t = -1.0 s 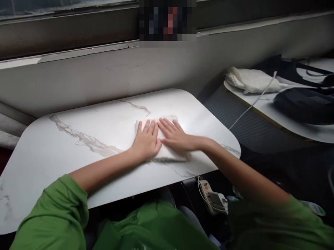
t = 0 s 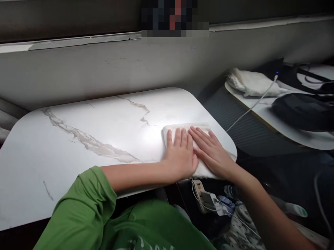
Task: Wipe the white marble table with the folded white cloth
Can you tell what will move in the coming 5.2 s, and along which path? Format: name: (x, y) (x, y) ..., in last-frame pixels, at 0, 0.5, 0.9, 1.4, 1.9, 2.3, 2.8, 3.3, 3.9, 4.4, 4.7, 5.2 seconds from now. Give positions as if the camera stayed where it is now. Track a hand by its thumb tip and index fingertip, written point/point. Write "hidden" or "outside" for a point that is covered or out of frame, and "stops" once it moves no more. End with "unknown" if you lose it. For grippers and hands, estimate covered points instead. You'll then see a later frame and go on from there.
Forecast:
folded white cloth: (191, 150) (180, 110) (181, 101) (218, 149) (192, 113) (171, 98) (173, 162) (139, 115) (132, 141) (110, 151) (92, 113) (93, 148)
left hand: (197, 152)/(189, 133) (183, 112)/(178, 100) (183, 102)/(177, 92) (226, 154)/(220, 135) (195, 113)/(193, 101) (172, 97)/(170, 89) (178, 171)/(175, 148) (141, 117)/(139, 105) (133, 145)/(130, 128) (107, 147)/(109, 136) (89, 111)/(92, 106) (88, 147)/(90, 133)
right hand: (194, 146)/(187, 129) (181, 105)/(174, 98) (182, 96)/(176, 90) (223, 146)/(218, 130) (192, 105)/(188, 98) (172, 92)/(168, 86) (175, 160)/(171, 140) (138, 110)/(137, 101) (131, 137)/(128, 121) (110, 151)/(106, 134) (92, 114)/(90, 104) (91, 149)/(88, 133)

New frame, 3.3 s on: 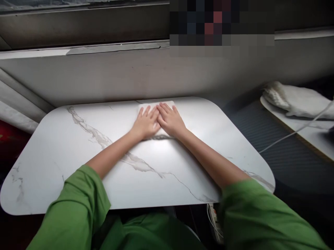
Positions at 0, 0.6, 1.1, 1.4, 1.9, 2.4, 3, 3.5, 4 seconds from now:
folded white cloth: (158, 121) (148, 147) (125, 155) (110, 114) (108, 149) (83, 158) (76, 123) (36, 183) (67, 119)
left hand: (160, 124)/(159, 110) (150, 152)/(148, 134) (123, 150)/(125, 139) (108, 111)/(111, 107) (105, 147)/(107, 133) (81, 156)/(85, 142) (73, 124)/(75, 116) (32, 185)/(38, 169) (61, 115)/(67, 112)
right hand: (158, 116)/(157, 107) (149, 143)/(146, 127) (126, 155)/(123, 137) (110, 115)/(110, 104) (107, 149)/(106, 133) (82, 161)/(82, 143) (75, 126)/(75, 114) (33, 191)/(35, 166) (60, 120)/(65, 110)

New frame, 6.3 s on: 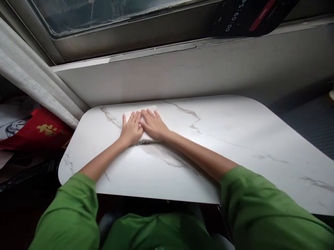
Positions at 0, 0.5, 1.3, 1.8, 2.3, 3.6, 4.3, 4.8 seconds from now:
folded white cloth: (142, 128) (149, 114) (181, 158) (178, 108) (211, 148) (302, 183) (257, 107) (283, 138)
left hand: (142, 125)/(142, 114) (150, 114)/(148, 105) (183, 151)/(181, 136) (182, 102)/(181, 96) (219, 151)/(213, 131) (321, 197)/(308, 168) (267, 104)/(266, 95) (294, 137)/(294, 126)
right hand: (141, 122)/(141, 112) (151, 112)/(149, 105) (177, 155)/(176, 131) (182, 106)/(181, 94) (209, 155)/(210, 128) (312, 180)/(304, 149) (262, 98)/(252, 89) (291, 131)/(281, 117)

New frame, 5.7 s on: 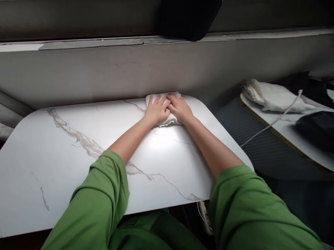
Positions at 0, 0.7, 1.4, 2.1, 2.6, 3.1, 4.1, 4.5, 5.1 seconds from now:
folded white cloth: (165, 110) (169, 184) (133, 112) (129, 179) (107, 153) (99, 116) (74, 145) (70, 123) (30, 206)
left hand: (169, 109)/(170, 101) (174, 192)/(176, 169) (133, 109)/(134, 99) (130, 179)/(134, 157) (103, 144)/(108, 129) (95, 111)/(98, 103) (71, 141)/(76, 126) (65, 121)/(68, 111) (27, 201)/(25, 180)
right hand: (169, 105)/(165, 97) (174, 182)/(171, 159) (137, 108)/(136, 99) (131, 180)/(130, 155) (104, 150)/(105, 130) (97, 115)/(100, 103) (70, 145)/(75, 127) (67, 123)/(70, 111) (19, 212)/(30, 177)

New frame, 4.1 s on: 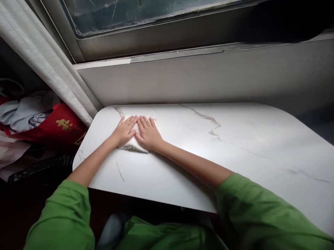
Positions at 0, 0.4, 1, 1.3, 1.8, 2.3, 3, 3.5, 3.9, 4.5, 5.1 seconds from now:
folded white cloth: (135, 134) (131, 116) (113, 171) (104, 149) (109, 116) (110, 151) (143, 112) (167, 154) (191, 150) (192, 118) (192, 117)
left hand: (134, 130)/(138, 118) (129, 113)/(130, 106) (108, 167)/(112, 150) (101, 145)/(105, 132) (106, 112)/(109, 105) (107, 149)/(110, 134) (141, 106)/(143, 99) (165, 150)/(163, 135) (188, 145)/(189, 130) (188, 116)/(188, 107) (188, 115)/(189, 107)
right hand: (135, 132)/(137, 119) (130, 115)/(131, 106) (108, 172)/(111, 150) (99, 148)/(103, 133) (105, 113)/(109, 105) (108, 153)/(109, 136) (142, 109)/(144, 100) (168, 155)/(163, 136) (203, 145)/(192, 128) (268, 27)/outside (268, 28)/outside

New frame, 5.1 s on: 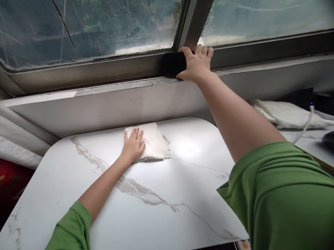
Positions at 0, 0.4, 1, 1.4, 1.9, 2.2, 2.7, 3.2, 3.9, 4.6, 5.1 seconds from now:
folded white cloth: (147, 142) (146, 143) (146, 143) (146, 143) (146, 143) (146, 143) (146, 144) (146, 143) (150, 179) (165, 199) (158, 137)

